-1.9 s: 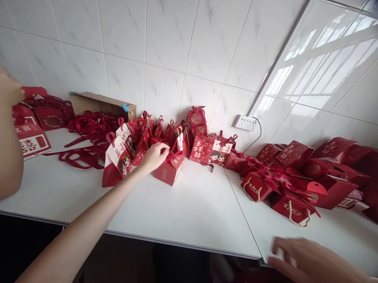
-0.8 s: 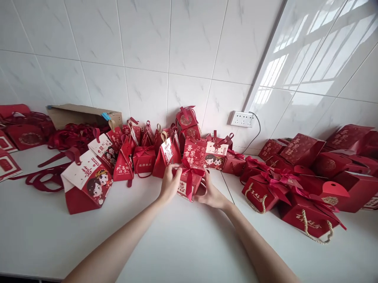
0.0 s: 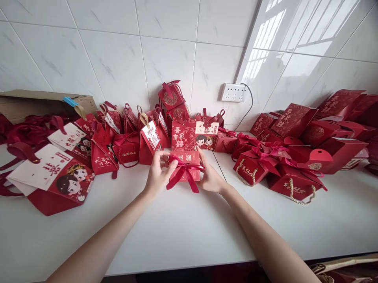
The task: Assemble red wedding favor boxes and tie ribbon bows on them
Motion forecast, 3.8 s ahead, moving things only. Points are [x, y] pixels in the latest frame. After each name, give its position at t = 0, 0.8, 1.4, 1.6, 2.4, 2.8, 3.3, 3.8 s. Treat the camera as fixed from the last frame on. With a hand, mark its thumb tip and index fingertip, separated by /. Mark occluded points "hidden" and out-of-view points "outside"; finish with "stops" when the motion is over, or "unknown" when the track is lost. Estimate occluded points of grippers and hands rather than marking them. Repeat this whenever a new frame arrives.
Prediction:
left hand: [175, 160]/[170, 156] [174, 163]/[169, 171] [175, 162]/[171, 170] [176, 162]/[173, 170] [176, 162]/[171, 170] [189, 174]/[177, 149] [184, 165]/[172, 153] [185, 167]/[172, 154]
right hand: [190, 182]/[197, 144] [195, 173]/[200, 165] [200, 158]/[201, 172] [202, 155]/[205, 172] [202, 157]/[204, 171] [199, 158]/[197, 172] [200, 165]/[202, 176] [165, 188]/[173, 203]

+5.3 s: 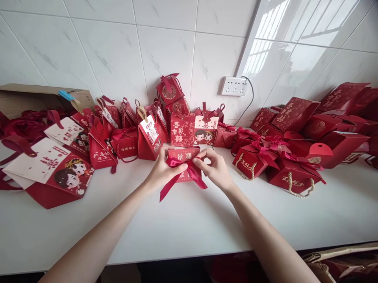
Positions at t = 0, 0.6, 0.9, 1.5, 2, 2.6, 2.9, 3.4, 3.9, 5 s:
red favor box with ribbon bow: [183, 164] [182, 163] [182, 164] [182, 163] [185, 163] [186, 162] [186, 161] [187, 161] stops
left hand: [187, 164]/[175, 150] [183, 160]/[172, 148] [183, 160]/[172, 149] [182, 160]/[171, 148] [186, 164]/[172, 152] [177, 157]/[174, 162] [177, 157]/[174, 162] [176, 156]/[174, 161] [178, 156]/[177, 161] [181, 158]/[174, 166]
right hand: [193, 158]/[197, 160] [193, 177]/[200, 180] [195, 183]/[200, 188] [201, 180]/[208, 183] [195, 157]/[201, 163] [196, 155]/[203, 162] [197, 153]/[201, 160] [199, 151]/[204, 160] [177, 177]/[187, 190] [178, 174]/[184, 180]

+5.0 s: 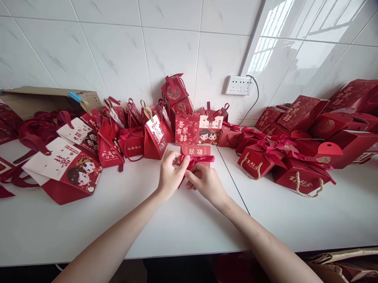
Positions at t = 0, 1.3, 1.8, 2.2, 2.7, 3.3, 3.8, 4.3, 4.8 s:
left hand: [187, 157]/[180, 165] [189, 162]/[180, 150] [189, 163]/[179, 150] [189, 163]/[179, 150] [196, 166]/[186, 150] [180, 155]/[179, 159] [180, 153]/[179, 155] [193, 169]/[193, 170] [198, 184]/[200, 185]
right hand: [184, 172]/[189, 178] [182, 179]/[186, 187] [181, 182]/[190, 190] [181, 184]/[191, 191] [205, 155]/[213, 163] [204, 154]/[210, 163] [206, 158]/[210, 158] [194, 177]/[214, 136] [194, 186]/[222, 140]

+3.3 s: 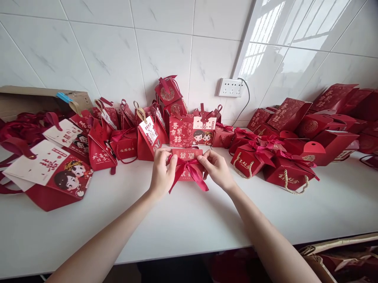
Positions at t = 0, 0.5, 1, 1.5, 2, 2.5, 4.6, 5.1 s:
red favor box with ribbon bow: [187, 164] [187, 163] [189, 157] [190, 161] [190, 161] [192, 157] hidden hidden
left hand: [174, 156]/[173, 161] [173, 154]/[173, 157] [187, 170]/[186, 171] [190, 184]/[193, 185] [190, 187]/[192, 187] [158, 147]/[158, 153] [293, 256]/[309, 244] [302, 277]/[321, 240]
right hand: [197, 155]/[203, 163] [199, 159]/[203, 159] [188, 178]/[206, 137] [188, 186]/[214, 141] [187, 187]/[213, 141] [199, 164]/[208, 141] unknown

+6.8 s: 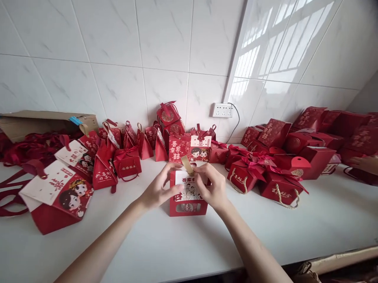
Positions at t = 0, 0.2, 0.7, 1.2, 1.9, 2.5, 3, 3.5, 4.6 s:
triangular red window box with gold loop: [188, 192] [190, 191] [191, 192] [192, 194] [191, 195] [202, 181] [207, 169] [192, 171] [198, 189]
left hand: [183, 183]/[183, 168] [192, 167]/[186, 162] [189, 176]/[197, 167] [191, 176]/[198, 165] [190, 173]/[197, 164] [188, 180]/[180, 160] [194, 187]/[184, 165] [177, 169]/[175, 162] [169, 165]/[176, 172]
right hand: [197, 173]/[192, 174] [199, 174]/[195, 173] [199, 177]/[197, 176] [199, 175]/[198, 178] [198, 174]/[197, 176] [218, 165]/[217, 168] [231, 163]/[225, 158] [211, 164]/[206, 163] [211, 164]/[207, 172]

